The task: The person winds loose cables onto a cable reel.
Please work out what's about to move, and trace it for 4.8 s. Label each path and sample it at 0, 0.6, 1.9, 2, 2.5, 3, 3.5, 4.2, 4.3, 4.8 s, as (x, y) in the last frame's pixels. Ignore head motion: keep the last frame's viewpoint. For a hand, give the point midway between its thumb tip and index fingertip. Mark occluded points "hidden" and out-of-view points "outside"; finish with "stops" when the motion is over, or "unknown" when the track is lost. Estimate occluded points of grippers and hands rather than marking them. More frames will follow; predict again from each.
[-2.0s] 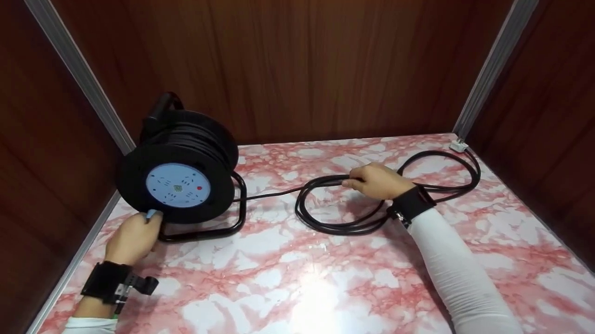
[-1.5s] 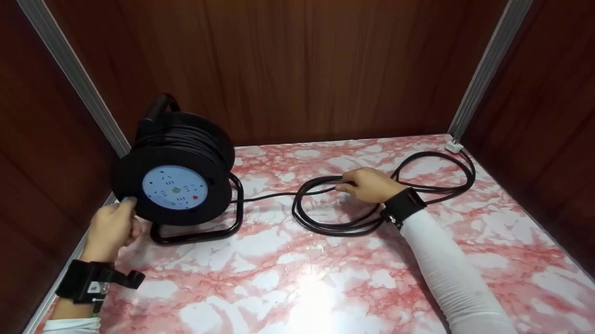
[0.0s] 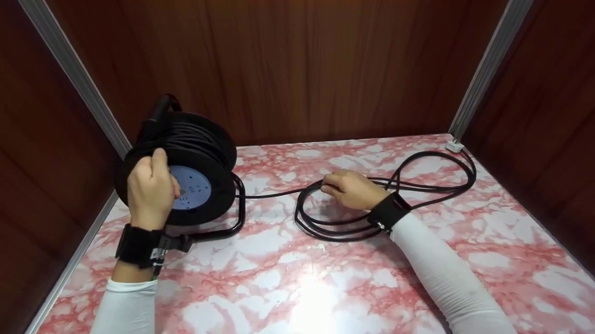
left hand: (171, 158) (193, 162) (217, 174) (219, 175) (226, 182) (232, 192) (232, 203) (221, 218) stops
right hand: (329, 188) (319, 193) (320, 189) (320, 189) (314, 180) (308, 168) (316, 162) (323, 176) (322, 171) (337, 161)

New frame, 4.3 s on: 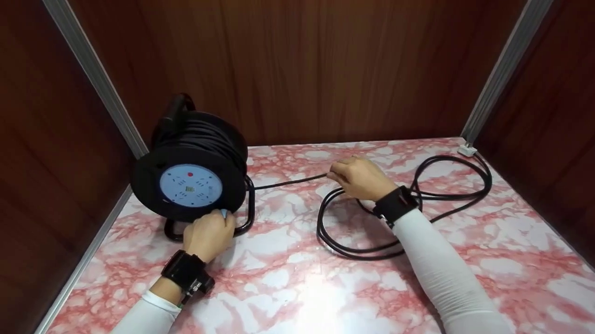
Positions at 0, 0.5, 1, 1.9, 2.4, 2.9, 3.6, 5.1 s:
left hand: (231, 218) (231, 219) (221, 222) (192, 222) (170, 215) (155, 207) (168, 161) (243, 190)
right hand: (334, 173) (350, 163) (357, 174) (351, 178) (351, 179) (349, 178) (356, 173) (338, 186)

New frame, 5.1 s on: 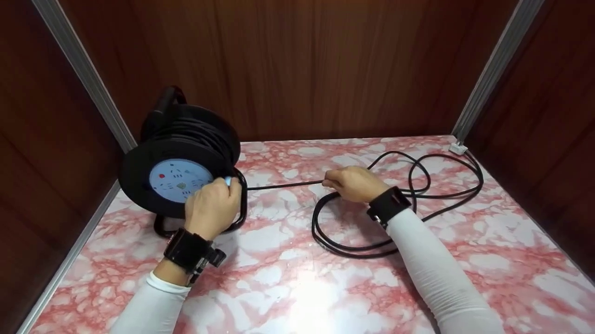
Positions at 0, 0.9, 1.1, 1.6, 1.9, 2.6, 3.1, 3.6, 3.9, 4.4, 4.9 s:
left hand: (235, 185) (226, 213) (220, 216) (206, 218) (195, 220) (164, 215) (144, 203) (139, 186) (135, 174) (149, 157) (164, 155)
right hand: (332, 182) (346, 179) (341, 181) (348, 175) (357, 172) (351, 174) (354, 172) (355, 171) (353, 172) (348, 173) (340, 176)

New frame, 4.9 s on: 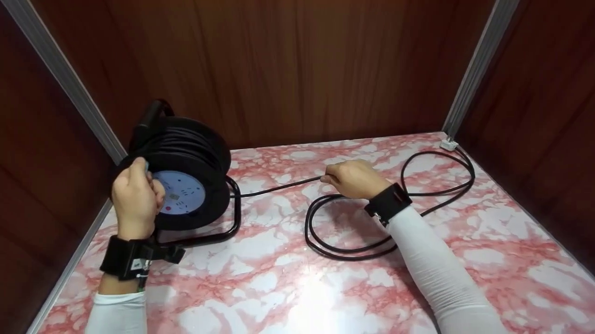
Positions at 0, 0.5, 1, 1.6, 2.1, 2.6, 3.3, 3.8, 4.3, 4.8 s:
left hand: (152, 167) (176, 165) (201, 173) (227, 194) (228, 208) (225, 213) (215, 223) (205, 228) (199, 229) (181, 230)
right hand: (331, 178) (325, 180) (329, 180) (323, 184) (315, 187) (329, 177) (330, 179) (328, 184) (332, 179) (344, 172)

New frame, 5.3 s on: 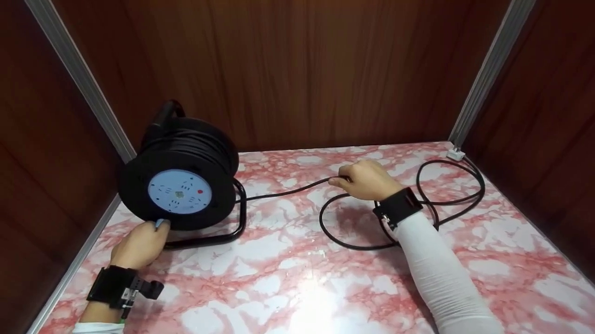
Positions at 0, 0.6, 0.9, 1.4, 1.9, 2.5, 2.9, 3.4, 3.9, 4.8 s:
left hand: (172, 225) (162, 225) (155, 220) (137, 197) (140, 175) (184, 165) (209, 174) (236, 196) (235, 211) (210, 226)

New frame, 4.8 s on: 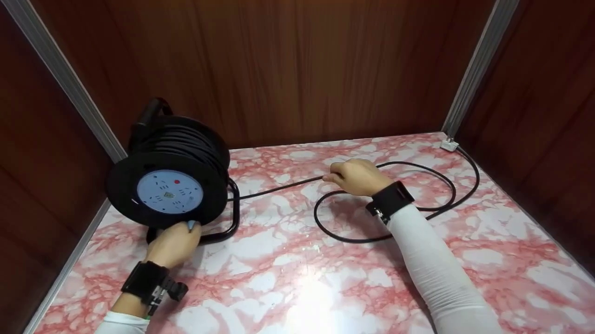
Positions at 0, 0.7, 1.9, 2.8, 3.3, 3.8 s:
left hand: (203, 225) (178, 230) (131, 207) (139, 169) (166, 163) (179, 166)

